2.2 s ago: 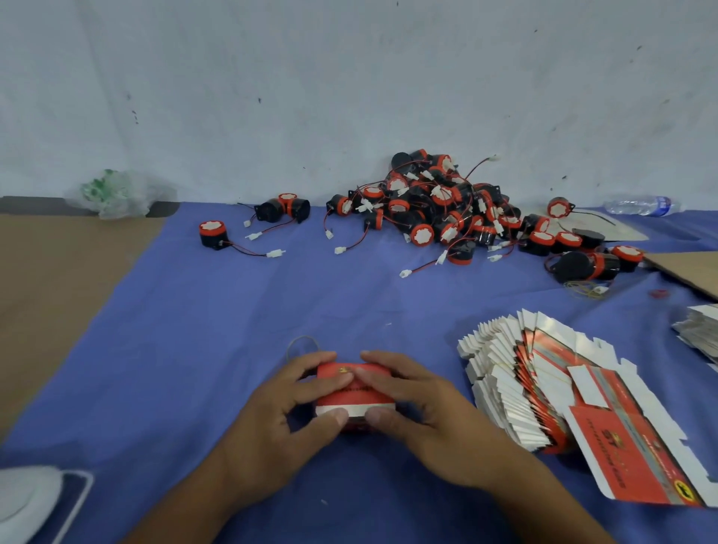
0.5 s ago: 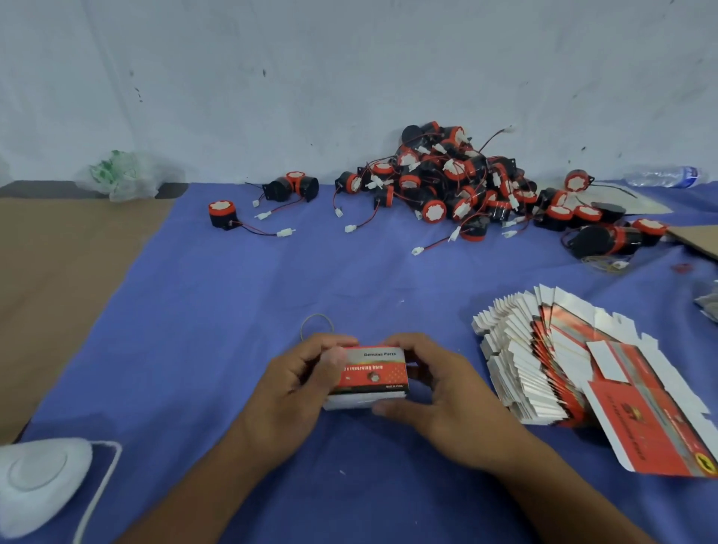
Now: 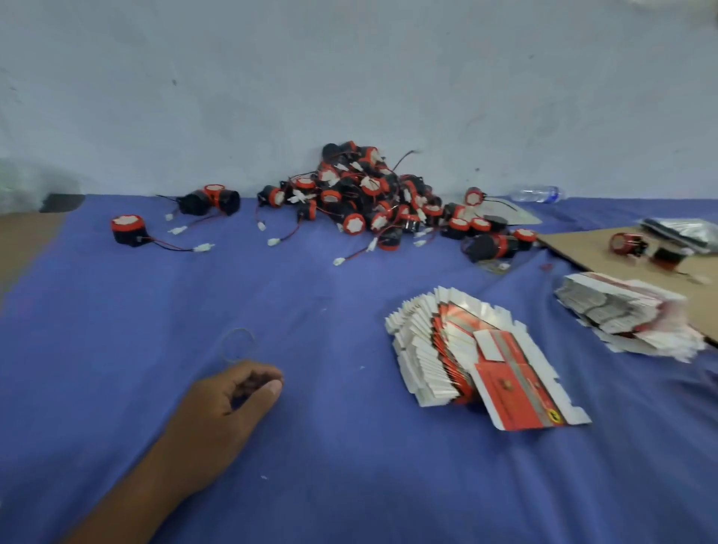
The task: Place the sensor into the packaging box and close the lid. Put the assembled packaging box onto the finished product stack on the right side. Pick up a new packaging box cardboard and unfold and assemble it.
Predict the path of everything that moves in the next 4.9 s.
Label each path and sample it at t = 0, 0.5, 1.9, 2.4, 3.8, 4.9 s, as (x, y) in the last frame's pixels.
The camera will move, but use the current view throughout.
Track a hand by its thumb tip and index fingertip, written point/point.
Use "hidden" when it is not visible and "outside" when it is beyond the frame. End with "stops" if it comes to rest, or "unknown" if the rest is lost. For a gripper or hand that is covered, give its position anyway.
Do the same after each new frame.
red and white packaging box: (523, 381) (523, 381) (302, 374) (283, 365) (317, 417) (294, 386)
left hand: (274, 387)/(282, 383) (280, 394)/(287, 395) (280, 427)/(285, 327) (259, 373)/(245, 309) (303, 411)/(319, 366) (258, 369)/(264, 353)

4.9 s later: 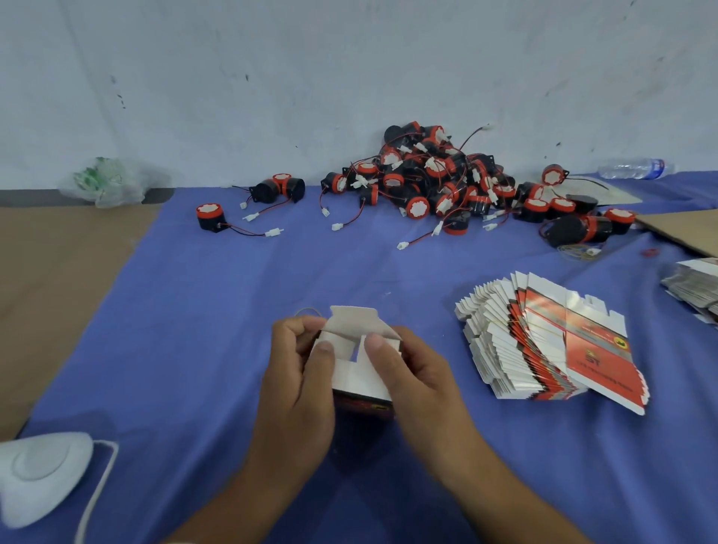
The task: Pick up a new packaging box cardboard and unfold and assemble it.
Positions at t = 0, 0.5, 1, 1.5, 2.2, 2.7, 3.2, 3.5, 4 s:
red and white packaging box: (361, 365) (376, 349) (376, 374) (371, 370) (395, 341) (375, 356) (336, 325) (329, 322) (330, 338)
round black and red wired sensor: (455, 222) (455, 222) (455, 222) (455, 222) (455, 222) (455, 222) (455, 222) (450, 220) (393, 307)
left hand: (330, 344)/(336, 328) (412, 401)/(345, 292) (403, 401)/(382, 327) (406, 409)/(366, 301) (416, 416)/(378, 306) (360, 363)/(349, 343) (331, 348)/(293, 298) (328, 360)/(297, 300) (314, 365)/(303, 314)
right hand: (370, 342)/(349, 341) (391, 325)/(367, 328) (387, 337)/(369, 342) (378, 347)/(356, 336) (379, 361)/(369, 306) (370, 374)/(388, 327) (372, 281)/(372, 278) (400, 253)/(399, 251) (408, 302)/(428, 324)

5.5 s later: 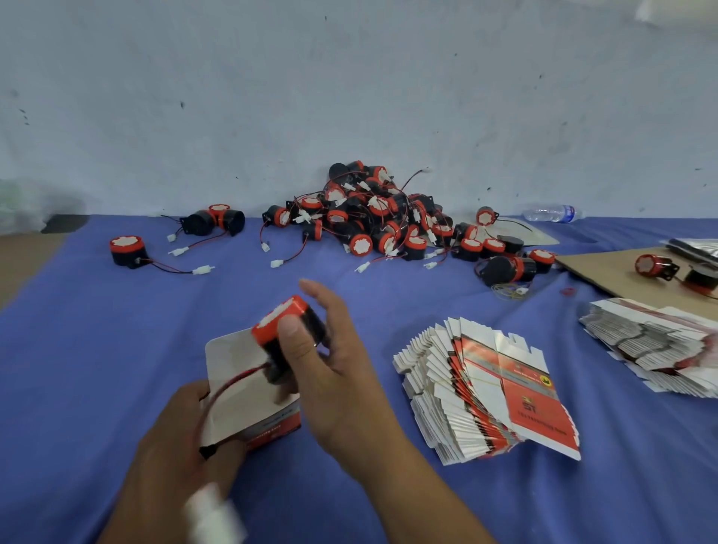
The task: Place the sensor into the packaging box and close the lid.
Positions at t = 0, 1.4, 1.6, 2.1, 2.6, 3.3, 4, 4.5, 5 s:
red and white packaging box: (251, 404) (254, 410) (267, 421) (259, 421) (277, 417) (285, 413) (296, 422) stops
round black and red wired sensor: (288, 332) hidden (277, 404) (265, 410) (281, 406) (284, 406) (295, 416) (289, 418) (288, 416)
left hand: (243, 443)/(246, 385) (267, 409)/(275, 408) (267, 422)/(272, 402) (278, 420)/(244, 384) (242, 417)/(260, 408) (269, 414)/(264, 422) (305, 435)/(293, 403) (296, 440)/(289, 404) (271, 435)/(282, 395)
right hand: (273, 321)/(280, 297) (258, 373)/(252, 345) (296, 357)/(286, 356) (274, 382)/(263, 384) (293, 370)/(282, 369) (300, 372)/(309, 382) (329, 379)/(322, 398) (316, 384)/(315, 390) (331, 400)/(353, 418)

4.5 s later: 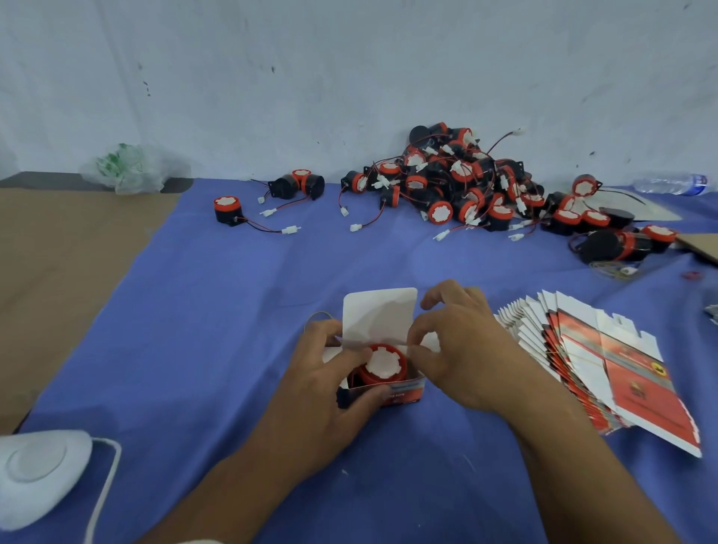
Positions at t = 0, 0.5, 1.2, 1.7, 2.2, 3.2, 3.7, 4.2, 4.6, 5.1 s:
red and white packaging box: (381, 374) (383, 372) (368, 355) (367, 369) (366, 364) (362, 368) (368, 368) (357, 351) (355, 354) (353, 346)
round black and red wired sensor: (384, 366) (383, 363) (371, 348) (367, 366) hidden hidden hidden hidden hidden hidden
left hand: (389, 386)/(380, 355) (367, 378)/(374, 345) (350, 351)/(362, 342) (349, 351)/(356, 337) (359, 381)/(362, 341) (340, 363)/(361, 332) (358, 380)/(357, 333) (362, 368)/(355, 333) (336, 368)/(351, 330) (369, 358)/(363, 339)
right hand: (404, 340)/(402, 346) (417, 357)/(439, 377) (417, 307)/(414, 298) (371, 344)/(373, 332) (376, 371)/(367, 340) (373, 353)/(356, 342) (377, 349)/(362, 344) (370, 357)/(372, 359) (375, 354)/(375, 347) (361, 356)/(366, 362)

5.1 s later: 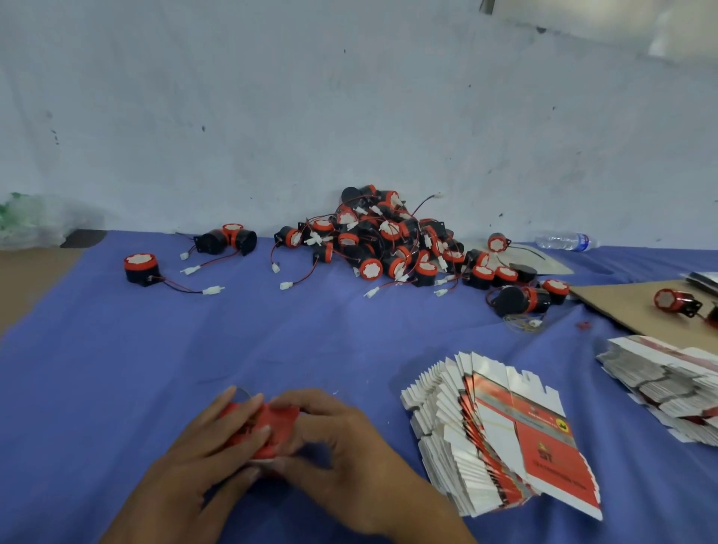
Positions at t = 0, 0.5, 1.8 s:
red and white packaging box: (261, 434) (269, 450) (253, 447)
left hand: (274, 453)/(277, 422) (289, 469)/(283, 413) (271, 472)/(261, 413)
right hand: (271, 446)/(278, 450) (275, 440)/(282, 434) (252, 452)/(270, 413)

